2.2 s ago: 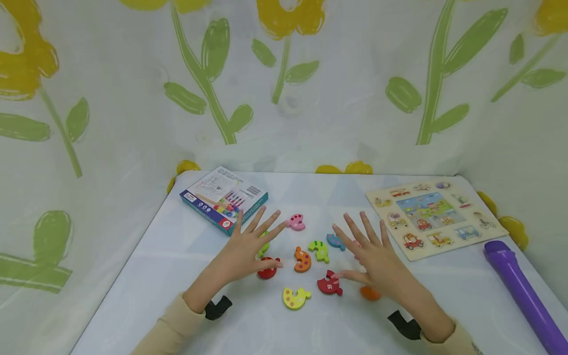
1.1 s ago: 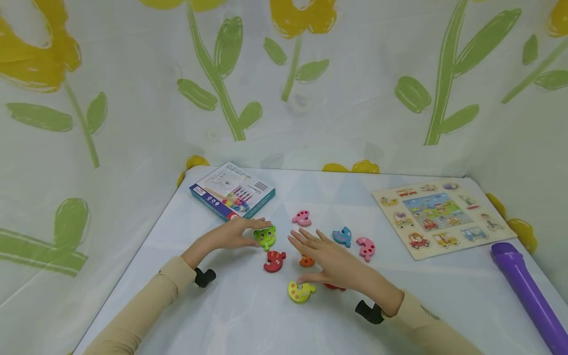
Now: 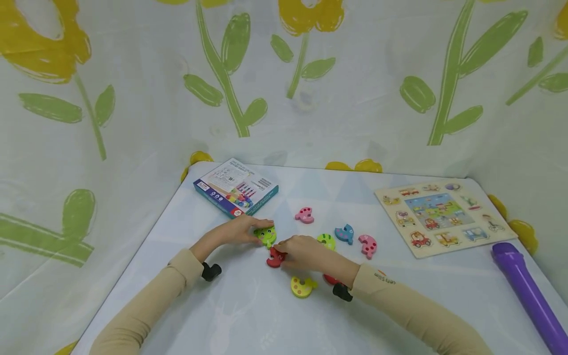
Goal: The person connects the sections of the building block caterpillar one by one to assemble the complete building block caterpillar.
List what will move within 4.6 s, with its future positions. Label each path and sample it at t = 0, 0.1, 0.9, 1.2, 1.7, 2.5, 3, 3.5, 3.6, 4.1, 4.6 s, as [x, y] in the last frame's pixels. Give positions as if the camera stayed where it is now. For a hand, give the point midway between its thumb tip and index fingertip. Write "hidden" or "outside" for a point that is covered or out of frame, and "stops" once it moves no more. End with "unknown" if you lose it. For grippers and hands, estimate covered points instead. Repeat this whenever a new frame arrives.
red number 2 caterpillar block: [276, 258] [275, 258] [279, 253] [280, 248] stops
right hand: [275, 260] [274, 260] [276, 256] [277, 251] [276, 249] [277, 248] [277, 250] [293, 253] [299, 252] [312, 252] [306, 256]

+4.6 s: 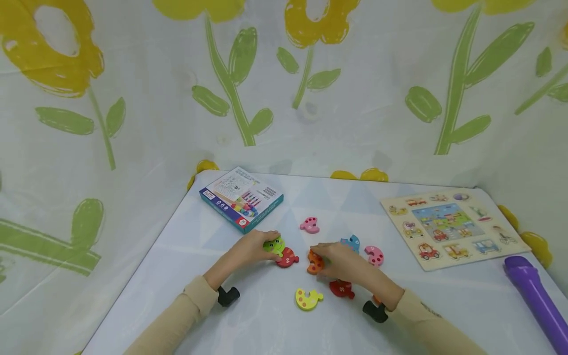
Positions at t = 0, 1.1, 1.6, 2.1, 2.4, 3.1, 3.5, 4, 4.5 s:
orange dotted caterpillar block: [315, 262] [310, 265] [301, 264] [298, 261] stops
right hand: [311, 266] [304, 266] [295, 265] [292, 263] [291, 264] [291, 265] [290, 266] [290, 265] [302, 254]

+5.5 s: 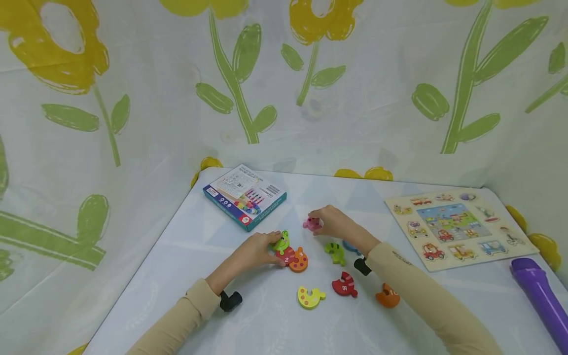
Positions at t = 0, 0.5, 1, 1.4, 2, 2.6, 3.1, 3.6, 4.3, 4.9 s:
pink dotted caterpillar block: [313, 224] [314, 224] [314, 229] [313, 230] [313, 230] [315, 234] [315, 236] [313, 239] [304, 242] [301, 246]
right hand: [309, 227] [312, 227] [318, 232] [316, 227] [315, 232] [318, 233] [314, 239] [312, 241] [302, 245] [299, 249]

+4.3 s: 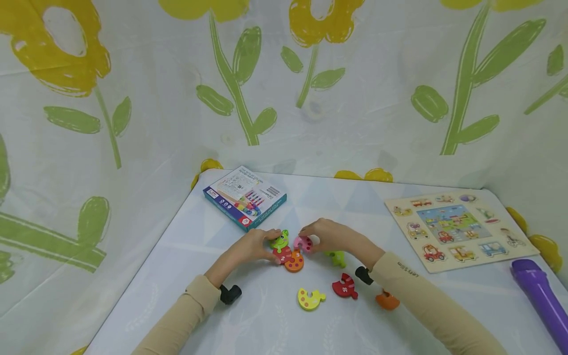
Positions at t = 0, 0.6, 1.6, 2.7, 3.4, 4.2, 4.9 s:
green striped caterpillar block: [337, 257] [337, 257] [337, 257] [336, 254] [327, 244] [312, 241] [309, 241]
right hand: [302, 247] [299, 250] [301, 249] [332, 260] [324, 249] [308, 246] [305, 246]

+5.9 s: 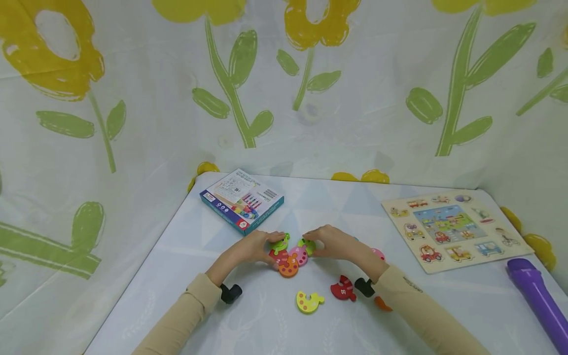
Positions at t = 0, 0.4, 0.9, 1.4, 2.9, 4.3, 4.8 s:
blue caterpillar block: hidden hidden hidden [351, 247] [351, 247] [325, 256] [319, 257]
right hand: [305, 250] [311, 250] [322, 248] [339, 250] [352, 249] [327, 259] [321, 258]

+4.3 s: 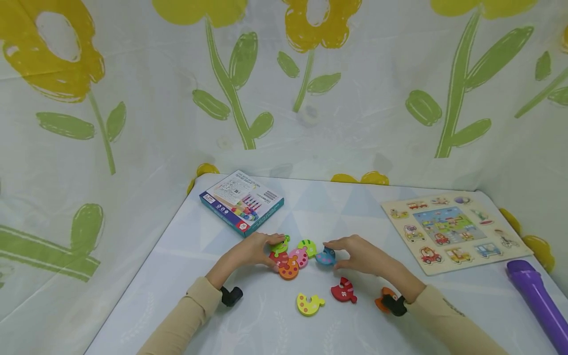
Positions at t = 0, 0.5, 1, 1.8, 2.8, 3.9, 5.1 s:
right hand: [327, 261] [321, 260] [320, 261] [320, 263] [315, 301] [311, 311] [315, 307]

